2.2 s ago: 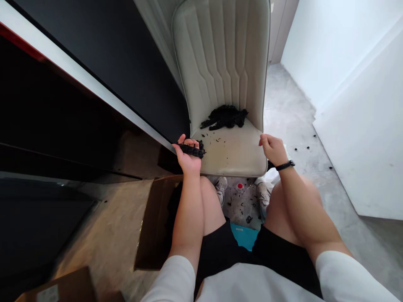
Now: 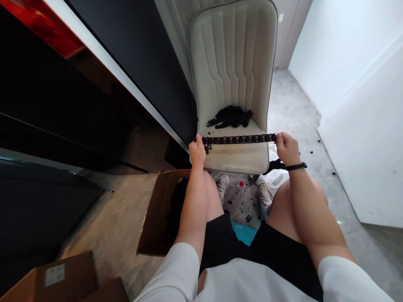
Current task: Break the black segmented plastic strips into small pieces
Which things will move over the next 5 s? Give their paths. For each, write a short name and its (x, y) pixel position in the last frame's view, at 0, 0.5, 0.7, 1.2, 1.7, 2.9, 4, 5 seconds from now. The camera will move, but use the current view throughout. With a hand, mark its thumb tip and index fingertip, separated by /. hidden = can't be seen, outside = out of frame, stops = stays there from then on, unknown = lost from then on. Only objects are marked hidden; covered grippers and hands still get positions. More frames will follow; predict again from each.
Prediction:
black segmented plastic strip: (238, 139) (239, 138) (239, 137) (234, 141) (234, 140) (232, 141) (232, 151) (235, 148)
left hand: (198, 133)/(205, 144) (189, 131)/(196, 146) (187, 131)/(195, 147) (194, 133)/(199, 148) (192, 133)/(204, 139) (193, 135)/(206, 135) (198, 133)/(213, 137) (204, 131)/(209, 140)
right hand: (276, 132)/(277, 144) (282, 130)/(282, 144) (284, 129)/(283, 143) (273, 135)/(272, 147) (269, 134)/(269, 146) (268, 134)/(268, 146) (259, 137)/(260, 148) (273, 131)/(267, 143)

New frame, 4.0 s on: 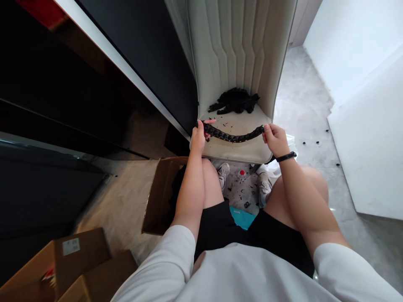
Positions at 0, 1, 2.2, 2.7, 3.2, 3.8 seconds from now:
black segmented plastic strip: (234, 138) (237, 135) (232, 136) (233, 131) (235, 128) (237, 127)
left hand: (198, 118)/(214, 123) (204, 116)/(209, 126) (210, 124)/(211, 123) (204, 118)/(207, 123) (200, 121)/(201, 125) (202, 121)/(202, 127)
right hand: (265, 124)/(264, 136) (281, 117)/(273, 130) (261, 127)/(262, 125) (267, 123)/(266, 126) (262, 129)/(267, 124) (266, 126)/(271, 126)

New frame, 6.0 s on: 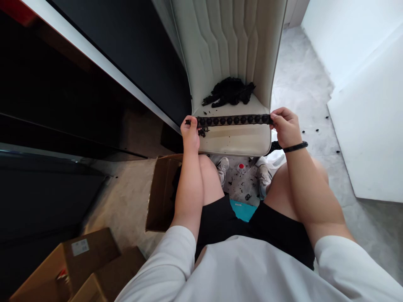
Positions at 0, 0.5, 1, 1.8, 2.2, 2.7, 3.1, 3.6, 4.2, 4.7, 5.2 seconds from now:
black segmented plastic strip: (232, 120) (232, 122) (233, 124) (239, 137) (239, 137) (240, 136) (240, 136) (242, 137) (246, 147) (245, 139) (246, 144)
left hand: (193, 117)/(194, 122) (194, 119)/(195, 121) (192, 115)/(198, 119) (227, 131)/(226, 131) (229, 132)/(226, 131) (228, 128)/(227, 130) (230, 126)/(228, 130) (237, 130)/(239, 134) (245, 132)/(243, 143) (242, 133)/(240, 143) (244, 131)/(241, 140)
right hand: (268, 113)/(273, 117) (268, 117)/(272, 118) (267, 119)/(270, 120) (247, 130)/(239, 133) (244, 136)/(246, 138) (246, 131)/(248, 135) (243, 130)/(245, 139) (241, 130)/(250, 140) (243, 129)/(245, 140) stops

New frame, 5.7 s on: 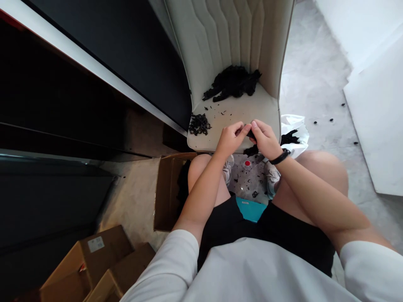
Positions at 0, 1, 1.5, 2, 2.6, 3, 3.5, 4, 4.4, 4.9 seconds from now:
black segmented plastic strip: (251, 139) (255, 137) (252, 149) (254, 153) (284, 141) (305, 133) (258, 140) (255, 134) stops
left hand: (254, 125)/(241, 137) (229, 122)/(235, 135) (247, 130)/(247, 122) (249, 139)/(255, 123) (241, 131)/(247, 118) (253, 135)/(257, 129) (263, 154)/(260, 142) (255, 133)/(259, 134) (257, 136)/(250, 134) (254, 134)/(256, 134)
right hand: (250, 121)/(255, 135) (256, 122)/(257, 139) (243, 135)/(247, 129) (250, 133)/(247, 137) (334, 102)/(335, 107) (313, 111)/(311, 110) (254, 142)/(254, 135) (262, 132)/(272, 124) (263, 134)/(270, 122) (260, 135)/(267, 125)

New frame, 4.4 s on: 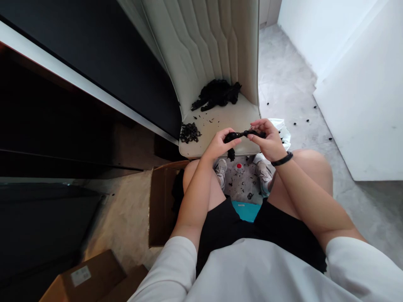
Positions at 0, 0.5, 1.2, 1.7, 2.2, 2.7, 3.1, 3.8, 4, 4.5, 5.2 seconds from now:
black segmented plastic strip: (238, 135) (239, 137) (240, 143) (238, 146) (239, 146) (237, 149) (237, 140) (239, 143) (238, 142) (238, 143) (235, 149)
left hand: (242, 139)/(236, 138) (239, 137)/(242, 137) (242, 139)/(242, 145) (244, 136)/(239, 145) (240, 133)/(236, 145) (228, 123)/(229, 138) (250, 142)/(244, 139) (242, 135)/(234, 146) (240, 133)/(233, 145) (240, 135)/(236, 146) (236, 133)/(231, 146)
right hand: (246, 136)/(252, 126) (244, 137)/(250, 128) (241, 136)/(244, 147) (241, 133)/(244, 143) (243, 134)/(243, 143) (248, 134)/(244, 139) (246, 131)/(246, 137) (243, 133)/(244, 143) stops

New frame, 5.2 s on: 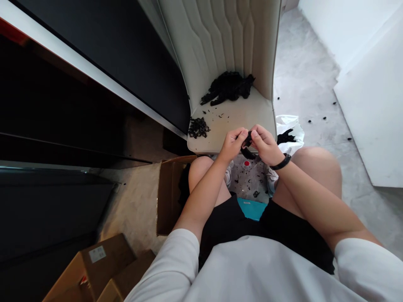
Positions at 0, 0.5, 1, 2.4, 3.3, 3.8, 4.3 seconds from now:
black segmented plastic strip: (246, 147) (245, 149) (242, 146) (249, 151) (244, 151) (237, 145) (237, 143)
left hand: (248, 129)/(242, 143) (244, 127)/(239, 143) (240, 122)/(243, 135) (255, 137)/(246, 148) (254, 139)/(245, 150) (240, 123)/(239, 134) (240, 122)/(241, 130)
right hand: (253, 131)/(253, 140) (253, 135)/(254, 143) (256, 128)/(254, 135) (255, 135)/(258, 145) (268, 121)/(268, 136) (289, 104)/(288, 108) (284, 111)/(279, 118)

